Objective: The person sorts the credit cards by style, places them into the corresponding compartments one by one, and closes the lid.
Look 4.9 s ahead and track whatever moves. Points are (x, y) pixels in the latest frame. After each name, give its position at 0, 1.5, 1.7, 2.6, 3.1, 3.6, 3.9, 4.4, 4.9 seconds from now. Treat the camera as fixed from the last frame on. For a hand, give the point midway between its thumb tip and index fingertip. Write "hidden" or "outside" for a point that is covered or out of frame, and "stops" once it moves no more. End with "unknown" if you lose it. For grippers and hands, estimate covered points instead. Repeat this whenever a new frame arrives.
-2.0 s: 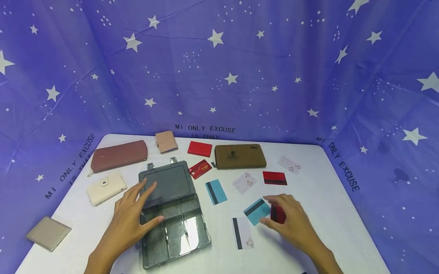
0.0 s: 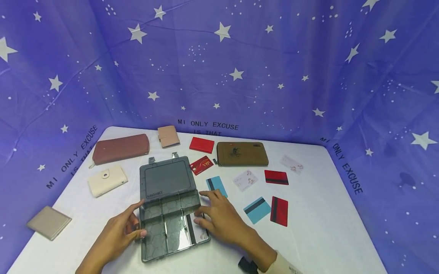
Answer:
blue card with black stripe: (216, 186) (188, 210) (179, 222) (177, 235) (179, 243) stops
red VIP card: (202, 165) (202, 165) (202, 165) (202, 165) (200, 166) (202, 173) (211, 183) (185, 202) (156, 219)
right hand: (205, 215) (200, 198) (190, 209) (186, 214) (206, 168) (210, 174) (215, 174) (195, 190) (167, 208)

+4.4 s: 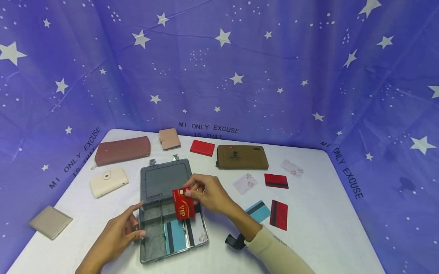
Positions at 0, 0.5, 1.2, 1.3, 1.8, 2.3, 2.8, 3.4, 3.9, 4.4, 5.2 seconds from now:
red VIP card: (184, 203) (155, 220) (154, 243) stops
white floral card: (245, 183) (245, 183) (245, 183) (245, 183) (245, 183) (244, 185) (224, 201) (193, 224) (196, 230) stops
blue card with black stripe: (258, 212) (258, 212) (258, 212) (258, 212) (258, 212) (258, 212) (258, 212) (258, 212) (258, 212) (255, 215) (189, 221)
right hand: (194, 192) (166, 209) (164, 230) (164, 232) (210, 202) (251, 187) (229, 192) (202, 212) (208, 222) (259, 219) (198, 212)

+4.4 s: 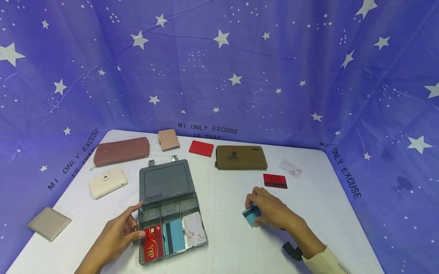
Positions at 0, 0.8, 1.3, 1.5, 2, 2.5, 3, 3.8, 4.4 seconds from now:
blue card with black stripe: (253, 215) (187, 221) (175, 236) (177, 237) (173, 240) stops
red card with black stripe: (275, 181) (275, 181) (275, 181) (275, 181) (275, 181) (273, 179) (272, 187) (188, 223) (153, 241)
right hand: (258, 219) (197, 213) (184, 226) (185, 230) (222, 199) (274, 181) (278, 184) (199, 214) (163, 231)

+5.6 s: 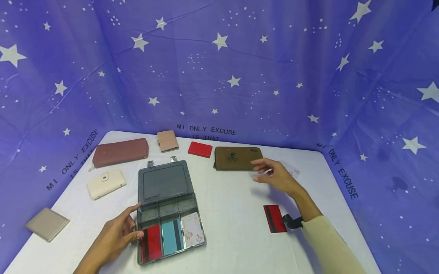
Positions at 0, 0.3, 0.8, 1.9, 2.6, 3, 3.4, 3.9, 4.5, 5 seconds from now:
white floral card: (292, 169) (290, 170) (287, 171) (231, 175) (193, 217) (194, 227) stops
red card with black stripe: (275, 218) (275, 218) (275, 218) (275, 218) (275, 218) (275, 218) (275, 218) (274, 217) (237, 220) (178, 229)
right hand: (262, 171) (284, 165) (295, 168) (245, 167) (201, 209) (201, 222) (233, 214) (280, 213) (243, 211) (188, 216)

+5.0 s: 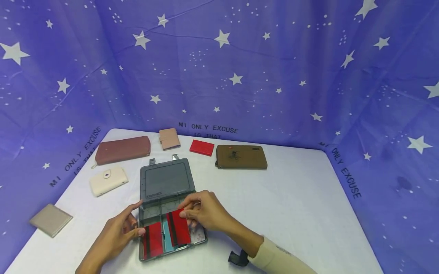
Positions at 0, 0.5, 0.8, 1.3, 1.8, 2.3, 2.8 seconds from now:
gray plastic compartment box: (171, 210) (170, 210) (171, 210) (171, 209) (167, 197) (170, 210) (170, 204)
red card with black stripe: (178, 228) (154, 237) (154, 242) (155, 234) (155, 234) hidden hidden
left hand: (153, 216) (154, 216) (153, 216) (153, 225) (150, 208) (143, 201) (165, 213)
right hand: (189, 214) (164, 223) (166, 217) (198, 173) (204, 164) (199, 203) (198, 216)

